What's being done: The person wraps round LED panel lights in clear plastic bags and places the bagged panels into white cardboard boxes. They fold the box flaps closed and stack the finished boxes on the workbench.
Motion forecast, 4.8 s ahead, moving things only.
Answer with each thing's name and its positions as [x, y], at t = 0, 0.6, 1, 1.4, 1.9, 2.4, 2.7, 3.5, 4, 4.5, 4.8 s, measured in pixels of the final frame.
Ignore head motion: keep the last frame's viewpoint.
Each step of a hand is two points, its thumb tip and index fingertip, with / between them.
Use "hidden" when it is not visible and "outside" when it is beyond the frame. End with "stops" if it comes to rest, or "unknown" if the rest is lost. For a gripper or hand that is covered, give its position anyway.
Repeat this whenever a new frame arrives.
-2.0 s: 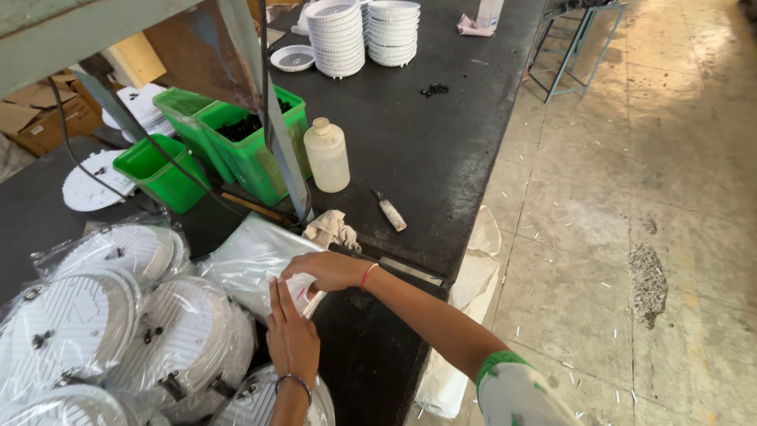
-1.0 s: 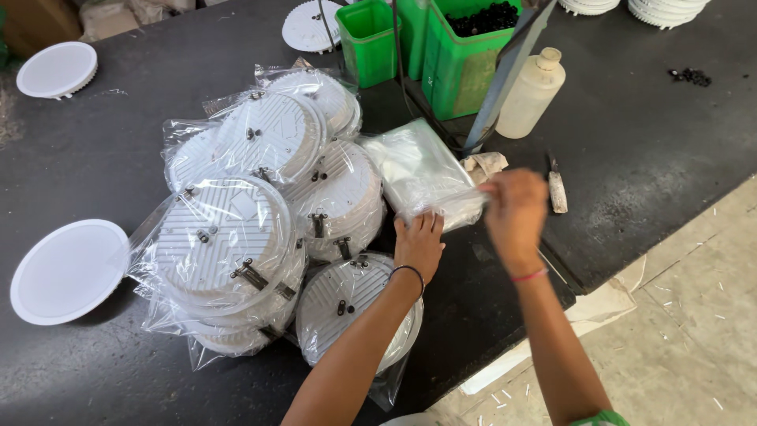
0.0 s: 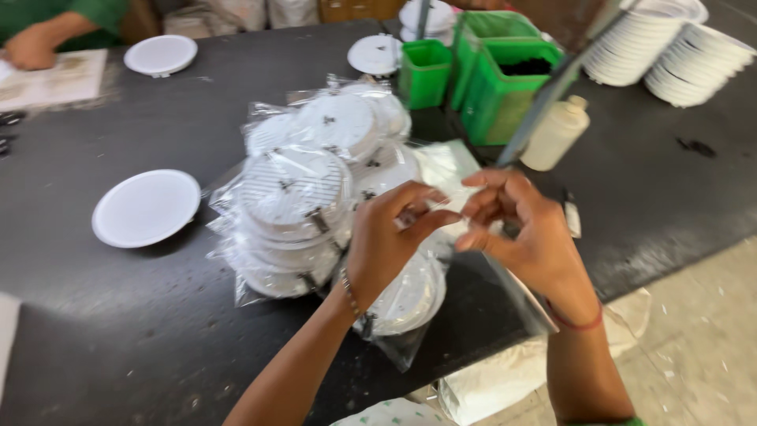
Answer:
clear plastic bag: [491, 266] [221, 325] [125, 387] [77, 406] [18, 362] [130, 373] [69, 356] [26, 376] [48, 374] [60, 374] [74, 389]
round white LED panel light: [147, 208] [147, 208] [147, 208] [147, 208] [147, 208] [147, 208] [147, 208] [141, 205] [137, 218] [295, 351] [270, 338]
left hand: [453, 221]/[441, 199] [131, 327]/[130, 321] outside/[20, 380] outside outside outside/[173, 391] outside/[98, 395] [75, 411]/[82, 361] [105, 400]/[106, 351] [135, 412]/[130, 345] outside/[157, 351]
right hand: [461, 236]/[471, 192] [304, 247]/[305, 242] [195, 260]/[193, 265] [128, 280]/[141, 281] [142, 325]/[98, 315] [102, 375]/[107, 319] [49, 379]/[44, 308] [143, 213]/[122, 192] [128, 201]/[129, 198] [299, 292]/[284, 295] [297, 312]/[286, 310]

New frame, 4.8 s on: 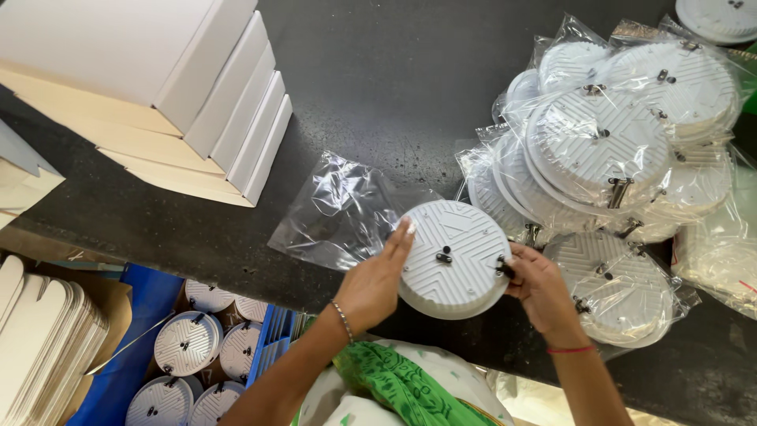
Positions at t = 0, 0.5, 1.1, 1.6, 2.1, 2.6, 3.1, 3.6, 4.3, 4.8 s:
clear plastic bag: [343, 215] [354, 227] [392, 240] [387, 233] [421, 278] [412, 294] [421, 300] [412, 300] [430, 303] [623, 322]
round white LED panel light: [451, 258] [420, 253] [393, 236] [388, 233] [419, 302] [411, 303] [421, 312] [409, 310] [426, 310] [632, 321]
left hand: [380, 285]/[406, 224] [391, 287]/[415, 233] [419, 351]/[475, 309] [414, 291]/[414, 283] [363, 237]/[359, 237] [384, 253]/[381, 241] [429, 266]/[414, 245] [414, 262]/[416, 238] [417, 270]/[425, 244] [433, 266]/[428, 234]
right hand: [513, 260]/[498, 250] [478, 257]/[466, 246] [446, 251]/[439, 239] [439, 249]/[431, 239] [475, 227]/[462, 222] [437, 270]/[419, 254] [426, 249]/[416, 243] [421, 247]/[416, 250] [431, 279]/[443, 263] [708, 302]/[704, 301]

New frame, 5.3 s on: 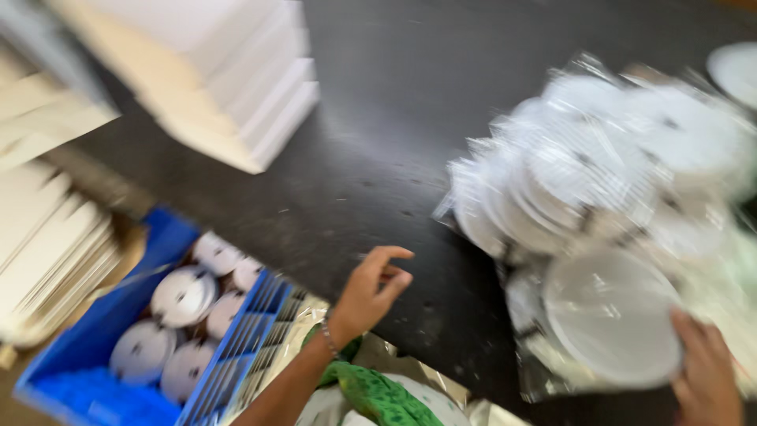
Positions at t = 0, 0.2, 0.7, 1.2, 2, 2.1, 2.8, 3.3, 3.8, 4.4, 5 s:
clear plastic bag: [609, 316] [612, 292] hidden hidden hidden hidden hidden hidden hidden hidden hidden
round white LED panel light: [613, 316] [614, 293] hidden hidden hidden hidden hidden hidden hidden hidden hidden
short stack of open cardboard boxes: [41, 89] [41, 89] [41, 89] [41, 89] outside outside outside outside outside outside outside
left hand: [406, 275]/[406, 255] [387, 268]/[385, 250] [246, 185]/[219, 163] outside outside outside/[4, 111] [22, 143]/[35, 164] [35, 149]/[61, 168] [13, 160]/[40, 172] outside outside
right hand: [673, 353]/[671, 305] [635, 299]/[646, 265] [457, 221]/[455, 208] [321, 228]/[320, 216] [308, 232]/[307, 220] [306, 233]/[305, 221] [301, 244]/[295, 230] [269, 256]/[259, 245] [326, 285]/[311, 274] [322, 278]/[312, 271] [52, 97]/[63, 44]

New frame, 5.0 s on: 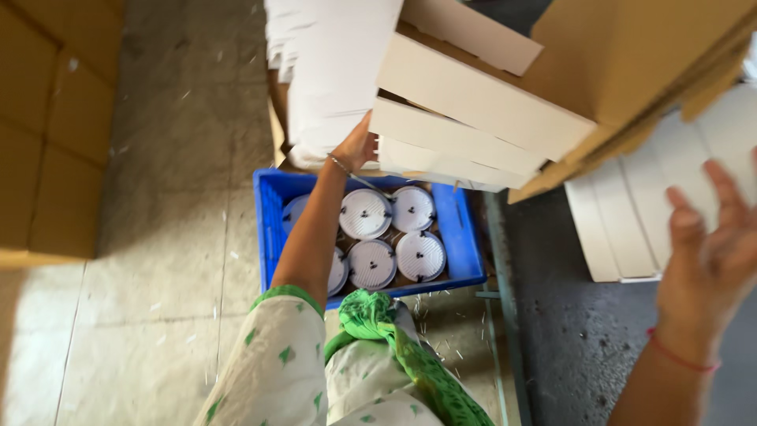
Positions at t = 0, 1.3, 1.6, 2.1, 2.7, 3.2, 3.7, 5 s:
short stack of open cardboard boxes: [479, 112] [334, 230] [329, 228] [422, 255] stops
tall stack of open cardboard boxes: outside outside outside outside outside outside outside [359, 79]
white cardboard box with flap lid: hidden hidden hidden hidden outside outside outside [487, 72]
left hand: [380, 92]/[406, 110] [317, 240]/[279, 225] [290, 249]/[285, 244] [292, 137]/[277, 123] outside outside outside [340, 161]/[337, 159]
right hand: [673, 217]/[735, 179] [356, 246]/[364, 213] [366, 254]/[372, 210] [484, 175]/[500, 155] outside outside outside [447, 156]/[452, 109]

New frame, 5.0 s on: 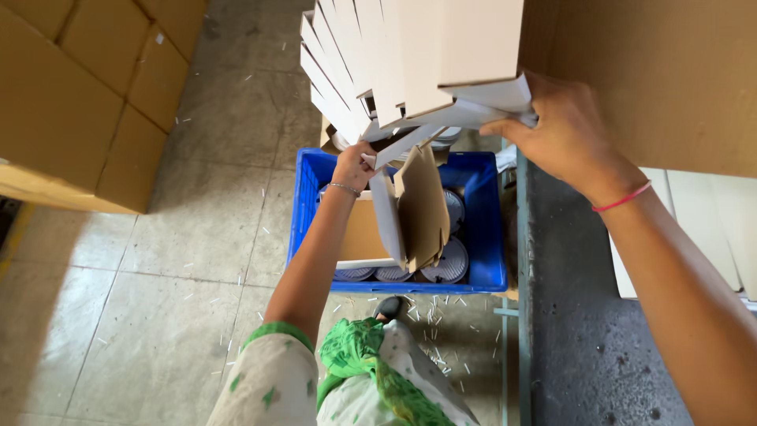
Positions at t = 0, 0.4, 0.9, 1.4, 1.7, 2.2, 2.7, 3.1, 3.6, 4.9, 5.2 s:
tall stack of open cardboard boxes: [408, 65] [306, 108] [353, 180] [419, 180] [397, 176] [386, 173] [394, 167] stops
stack of closed white boxes: [698, 231] [698, 231] [698, 231] [698, 231] [698, 231] [698, 231] [698, 231] outside [739, 81] outside outside
white cardboard box with flap lid: [532, 53] [370, 107] [396, 183] [548, 144] [479, 129] [427, 137] stops
left hand: [378, 138]/[375, 137] [295, 182]/[304, 161] [318, 261]/[321, 255] [386, 271]/[376, 271] [369, 285]/[360, 279] [352, 288]/[347, 275] [406, 190]/[434, 174] [543, 3]/outside [521, 14]/outside [412, 107]/[427, 56] [403, 147]/[439, 102]
right hand: [480, 127]/[491, 82] [391, 199]/[391, 164] [404, 283]/[402, 264] [481, 238]/[491, 223] [465, 218]/[462, 196] [484, 217]/[477, 183] [697, 336]/[694, 330] [697, 309]/[710, 302] [654, 173]/[696, 167] [662, 56]/[648, 54] [715, 158]/[702, 148]

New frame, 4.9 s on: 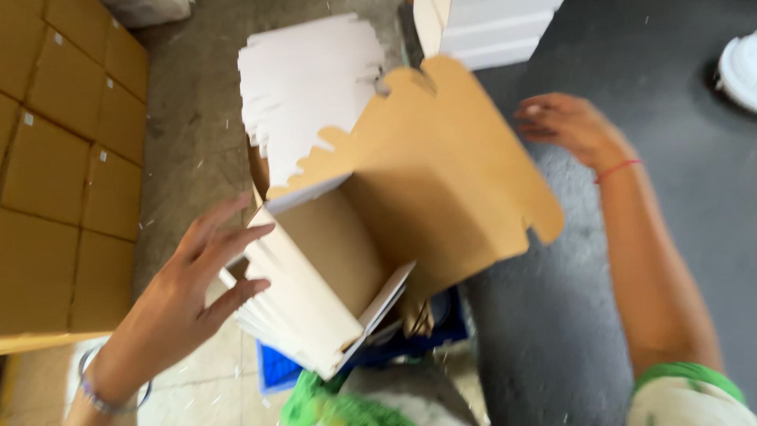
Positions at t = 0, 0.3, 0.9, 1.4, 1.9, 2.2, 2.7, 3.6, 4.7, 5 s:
white cardboard box with flap lid: [337, 248] [337, 248] [360, 328] outside outside outside outside outside outside outside
left hand: [262, 287]/[263, 233] [277, 312]/[294, 265] outside outside outside outside [629, 396]/[634, 355] [565, 416]/[597, 418] outside outside
right hand: [532, 111]/[523, 106] [586, 241]/[576, 226] outside outside outside outside outside outside outside outside

